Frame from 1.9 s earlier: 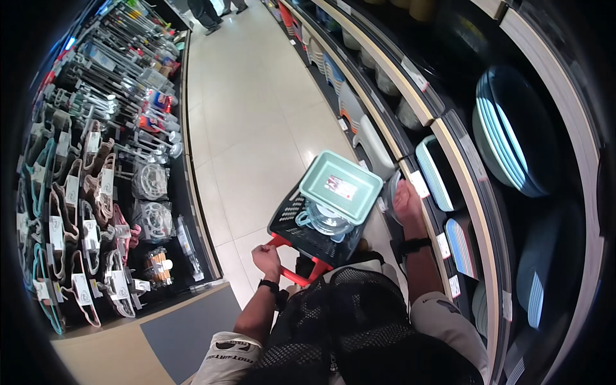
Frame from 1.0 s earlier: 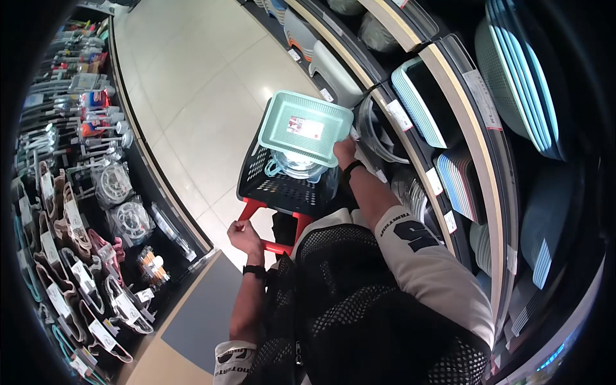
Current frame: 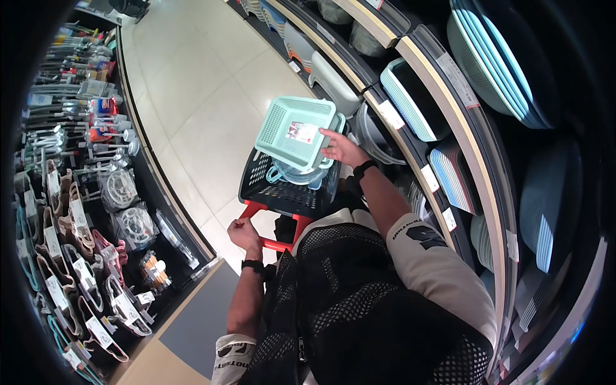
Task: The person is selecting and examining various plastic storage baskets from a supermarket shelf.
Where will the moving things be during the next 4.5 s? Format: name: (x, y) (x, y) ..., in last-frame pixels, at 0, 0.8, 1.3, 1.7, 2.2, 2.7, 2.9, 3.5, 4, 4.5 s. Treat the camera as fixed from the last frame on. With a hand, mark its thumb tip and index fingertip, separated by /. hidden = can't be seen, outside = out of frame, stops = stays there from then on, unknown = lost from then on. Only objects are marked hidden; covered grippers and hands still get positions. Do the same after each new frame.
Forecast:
mint green perforated basket: (295, 133) (340, 114) (406, 115) (416, 94) (414, 96) hidden hidden hidden hidden hidden
mint green perforated basket: (336, 127) (336, 127) (336, 127) (336, 127) (336, 127) (336, 127) (336, 127) (299, 131) (289, 124) (292, 131)
right hand: (324, 130)/(320, 132) (376, 178)/(362, 158) (408, 149)/(398, 134) (438, 110)/(421, 103) (427, 115)/(412, 114) (354, 154)/(349, 154) (343, 158)/(342, 153) (331, 151)/(331, 152) (321, 125)/(319, 129) (321, 140)/(316, 140)

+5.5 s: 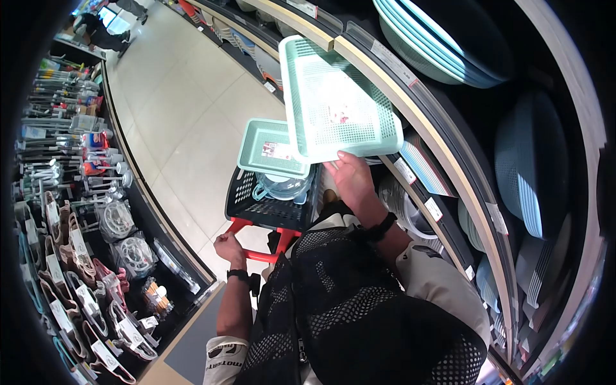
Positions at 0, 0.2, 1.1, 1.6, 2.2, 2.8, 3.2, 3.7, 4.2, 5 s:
mint green perforated basket: (337, 104) (355, 105) (361, 92) (366, 91) (365, 93) hidden hidden hidden hidden hidden
mint green perforated basket: (270, 149) (270, 149) (270, 149) (270, 149) (270, 149) (270, 149) (247, 137) (250, 138) (241, 135) (273, 129)
right hand: (341, 156)/(341, 135) (357, 140)/(357, 127) (369, 97)/(359, 95) (377, 87)/(363, 84) (350, 106)/(336, 108) (311, 168)/(316, 164) (305, 167)/(305, 172) (304, 151)/(305, 157) (286, 140)/(287, 141) (321, 182)/(311, 166)

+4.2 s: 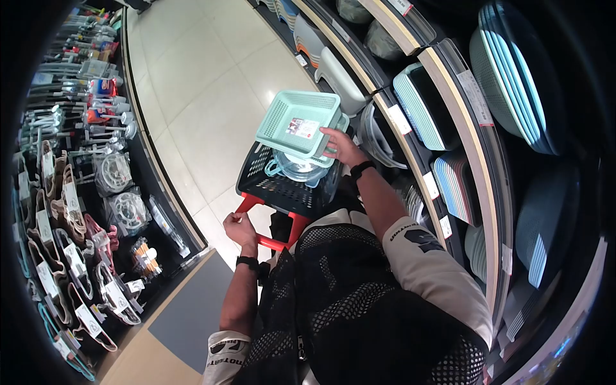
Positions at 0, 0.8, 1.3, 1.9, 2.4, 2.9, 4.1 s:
mint green perforated basket: (298, 124) (331, 116) (364, 123) (429, 129) (429, 106) (424, 101) hidden
mint green perforated basket: (341, 124) (341, 124) (341, 124) (341, 124) (341, 124) (341, 124) (303, 129)
right hand: (325, 129)/(323, 127) (358, 184)/(350, 164) (375, 192)/(360, 175) (422, 152)/(411, 137) (446, 113)/(421, 104) (437, 114)/(426, 114) (331, 148)/(333, 153)

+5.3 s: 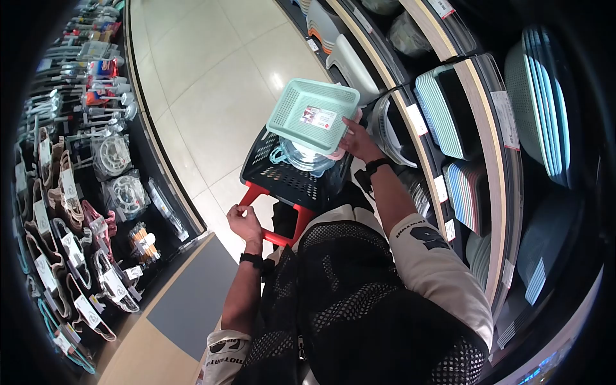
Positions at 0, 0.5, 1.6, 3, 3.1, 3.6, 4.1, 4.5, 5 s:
mint green perforated basket: (313, 116) (311, 124) (445, 143) (456, 111) (456, 111) hidden hidden hidden hidden
pink perforated basket: (337, 154) (337, 154) (337, 154) (337, 154) (337, 154) (337, 154) (337, 154) (316, 118) (312, 117)
right hand: (347, 118)/(339, 120) (343, 143)/(339, 138) (428, 192)/(422, 173) (457, 125)/(442, 114) (456, 128)/(440, 119) (431, 125)/(415, 122) (349, 148)/(347, 147) (343, 147)/(342, 148) (347, 136)/(344, 142)

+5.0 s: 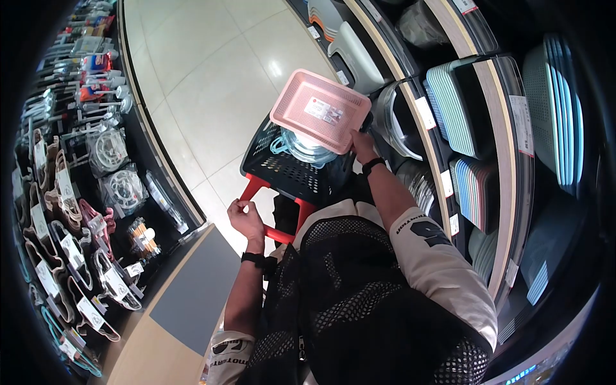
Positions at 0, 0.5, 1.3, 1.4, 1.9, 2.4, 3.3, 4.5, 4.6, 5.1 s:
pink perforated basket: (321, 111) (321, 112) (398, 122) (418, 128) (448, 146) (434, 151) (433, 146) (451, 212) (460, 204) (476, 144)
right hand: (352, 127)/(348, 133) (348, 125)/(342, 127) (394, 196)/(388, 167) (402, 197)/(396, 172) (416, 205)/(409, 179) (400, 215)/(395, 191) (397, 213)/(385, 185) (425, 224)/(427, 203) (437, 214)/(436, 193) (484, 137)/(466, 123)

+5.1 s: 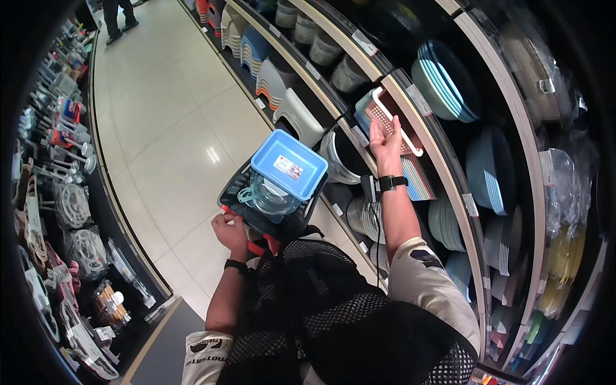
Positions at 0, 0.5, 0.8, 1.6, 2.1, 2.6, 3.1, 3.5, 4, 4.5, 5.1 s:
pink perforated basket: (395, 122) (395, 117) (394, 114) (384, 112) (385, 115) (382, 117) (385, 120) (392, 125) stops
blue plastic basket: (289, 166) (289, 166) (289, 166) (289, 166) (289, 166) (289, 166) (289, 166) (289, 166) (289, 166) (289, 166) (302, 142)
stack of blue and green baskets: (366, 113) (366, 113) (366, 113) (379, 120) (380, 125) (376, 127) (377, 129) (374, 131) stops
right hand: (397, 115)/(385, 116) (401, 109)/(382, 110) (397, 121)/(386, 119) (382, 134)/(390, 130) (385, 139)/(393, 134) (381, 148)/(387, 138) (384, 144)/(389, 136) (382, 151)/(390, 140) (322, 182)/(324, 176) (312, 199)/(310, 195) (312, 172)/(311, 178)

